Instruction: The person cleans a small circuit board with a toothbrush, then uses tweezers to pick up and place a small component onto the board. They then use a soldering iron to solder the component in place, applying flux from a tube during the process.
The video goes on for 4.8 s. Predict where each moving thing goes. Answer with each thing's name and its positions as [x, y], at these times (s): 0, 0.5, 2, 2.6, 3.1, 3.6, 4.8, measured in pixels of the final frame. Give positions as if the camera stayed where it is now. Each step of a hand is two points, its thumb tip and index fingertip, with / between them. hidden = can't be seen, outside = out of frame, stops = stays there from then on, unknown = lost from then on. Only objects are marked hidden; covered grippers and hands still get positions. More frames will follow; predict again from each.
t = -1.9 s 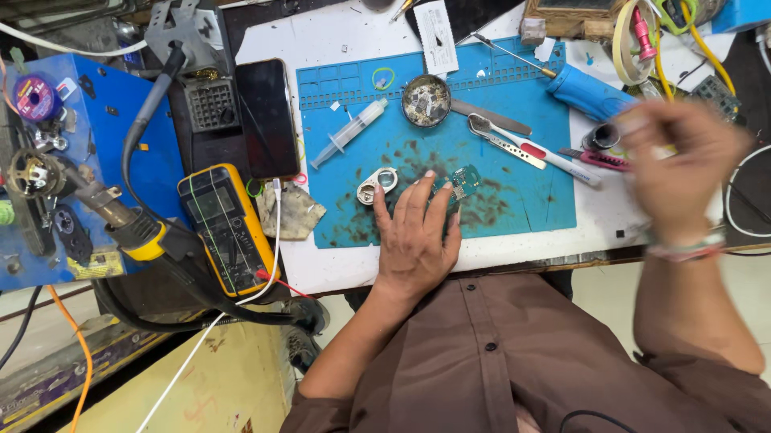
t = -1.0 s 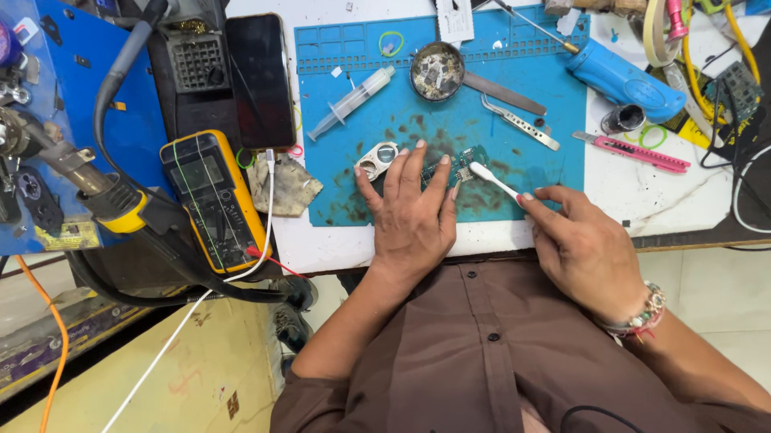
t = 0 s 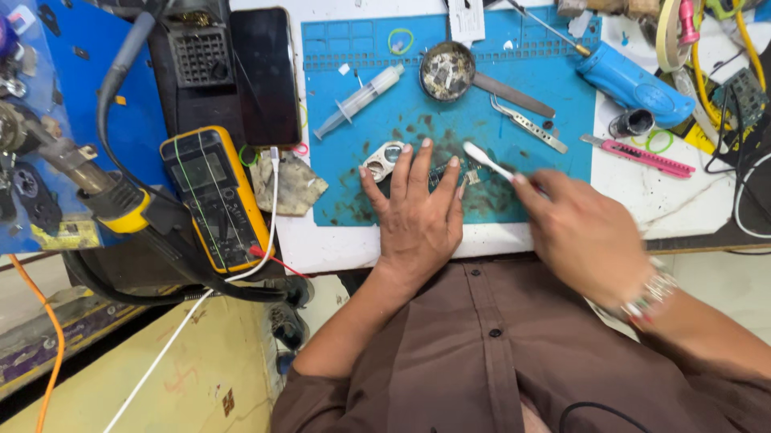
white and red toothbrush: [520, 183] [531, 187] [567, 169] [538, 174] [564, 168] [571, 170] [539, 179]
right hand: [537, 214]/[516, 183] [551, 215]/[525, 184] [512, 170]/[529, 167] [500, 174]/[517, 172] [510, 169]/[527, 166] [515, 170]/[534, 168] [496, 178]/[519, 179]

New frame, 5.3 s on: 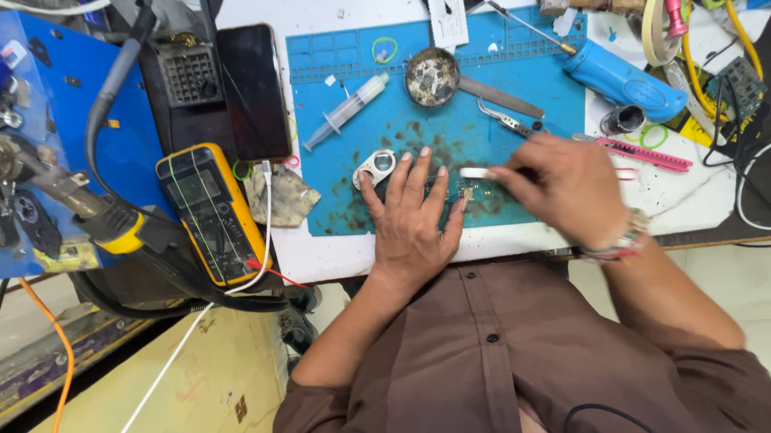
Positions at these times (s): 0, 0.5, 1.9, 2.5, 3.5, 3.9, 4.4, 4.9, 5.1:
white and red toothbrush: [542, 173] [566, 179] [593, 148] stops
curved metal tweezers: [513, 125] [513, 125] [527, 125] [537, 193] stops
left hand: [462, 203]/[442, 171] [463, 201]/[442, 169] [477, 215]/[444, 183] [474, 212]/[454, 186] [477, 211]/[466, 194] stops
right hand: [491, 178]/[515, 176] [507, 176]/[530, 176] [525, 144]/[514, 131] [515, 181]/[518, 171] [499, 188]/[500, 178] stops

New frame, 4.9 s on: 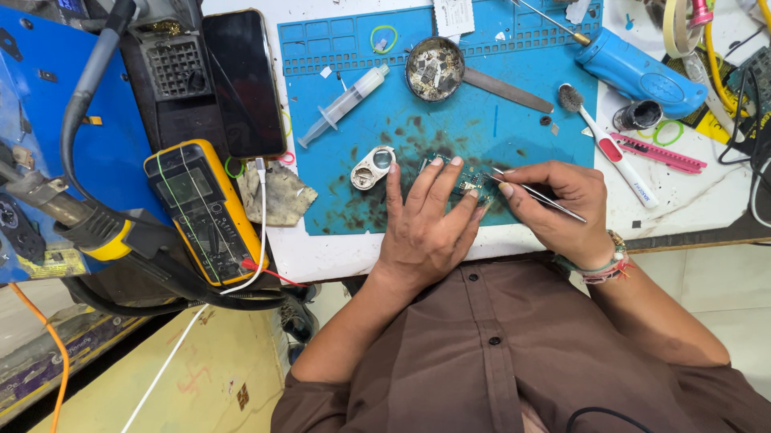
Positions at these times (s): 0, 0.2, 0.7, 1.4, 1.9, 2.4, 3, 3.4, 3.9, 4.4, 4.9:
small green circuit board: [461, 179] [462, 178] [460, 178] [460, 179] [458, 178] [459, 179] [457, 178] [459, 179] [454, 174] [450, 177] [446, 173]
curved metal tweezers: [541, 197] [538, 197] [537, 199] [535, 200] [542, 203] [540, 204] [540, 203] [540, 206] [527, 235] [551, 214] [549, 206]
left hand: [479, 211]/[471, 194] [480, 212]/[470, 194] [479, 212]/[469, 194] [478, 211]/[470, 194] [477, 211]/[468, 194] [477, 212]/[469, 195] [476, 213]/[468, 194] [477, 214]/[469, 196] [475, 222]/[474, 199] [470, 221]/[451, 223] [352, 121]/[335, 94]
right hand: [508, 188]/[509, 176] [505, 188]/[508, 177] [504, 188]/[506, 177] [502, 190]/[506, 177] [512, 194]/[516, 184] [510, 195]/[514, 186] [511, 192]/[514, 183] [511, 193]/[514, 184] [496, 234]/[502, 222] [517, 206]/[524, 198] [523, 196]/[531, 175]

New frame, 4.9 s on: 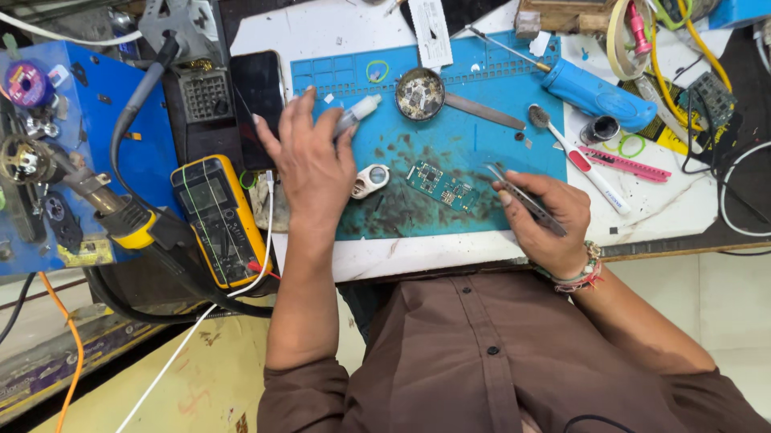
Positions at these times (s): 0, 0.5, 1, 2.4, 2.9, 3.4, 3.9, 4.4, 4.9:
curved metal tweezers: [528, 201] [529, 203] [532, 200] [534, 200] [538, 188] [518, 185] [528, 184] [513, 200] [507, 195]
flux syringe tube: [346, 121] [432, 192] [435, 190] [433, 184] [389, 145] [388, 150] [388, 158] stops
left hand: [351, 131]/[336, 109] [429, 202]/[424, 175] [430, 202]/[428, 176] [421, 197]/[425, 175] [393, 172]/[376, 141] [432, 189]/[403, 159] [471, 200]/[451, 167] [457, 214]/[444, 177] [456, 219]/[452, 178]
right hand: [504, 193]/[510, 174] [499, 199]/[508, 183] [502, 193]/[509, 183] [500, 193]/[510, 184] [507, 181]/[514, 178] [492, 180]/[500, 178] [501, 180]/[506, 176] [486, 200]/[492, 197] [481, 197]/[488, 191]

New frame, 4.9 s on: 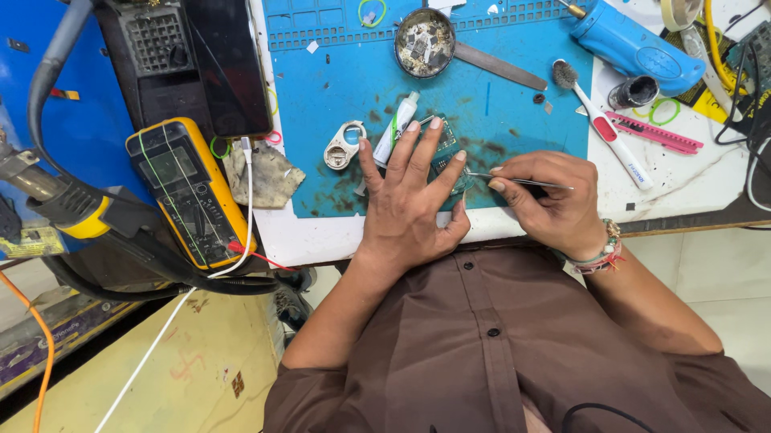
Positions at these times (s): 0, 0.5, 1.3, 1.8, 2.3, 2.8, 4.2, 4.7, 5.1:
small green circuit board: [447, 153] [447, 149] [452, 150] [456, 145] [454, 141] [454, 144] [466, 150] stops
curved metal tweezers: [524, 180] [523, 179] [525, 183] [530, 180] [531, 175] [520, 180] [523, 109] stops
silver folding magnifier loupe: [346, 144] [346, 144] [346, 144] [346, 144] [346, 144] [346, 144] [339, 143] [330, 137] [330, 137]
left hand: [464, 205]/[462, 157] [462, 204]/[464, 157] [458, 209]/[466, 158] [463, 199]/[465, 160] [441, 179]/[441, 170] [445, 175]/[428, 182] [401, 186]/[376, 151] [409, 199]/[390, 173] [419, 201]/[398, 173]
right hand: [494, 181]/[502, 175] [494, 180]/[501, 174] [495, 181]/[501, 175] [496, 186]/[503, 178] [501, 179]/[507, 168] [491, 180]/[500, 174] outside unknown

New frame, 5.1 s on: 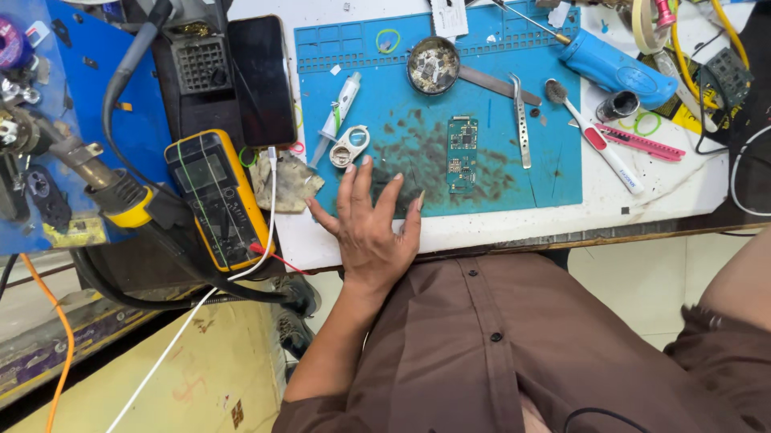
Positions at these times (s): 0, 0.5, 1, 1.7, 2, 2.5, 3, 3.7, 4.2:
small green circuit board: [461, 154] [446, 147] stops
green soldering iron: hidden [544, 210] [524, 224] stops
left hand: [419, 204]/[399, 180] [448, 205]/[442, 191] stops

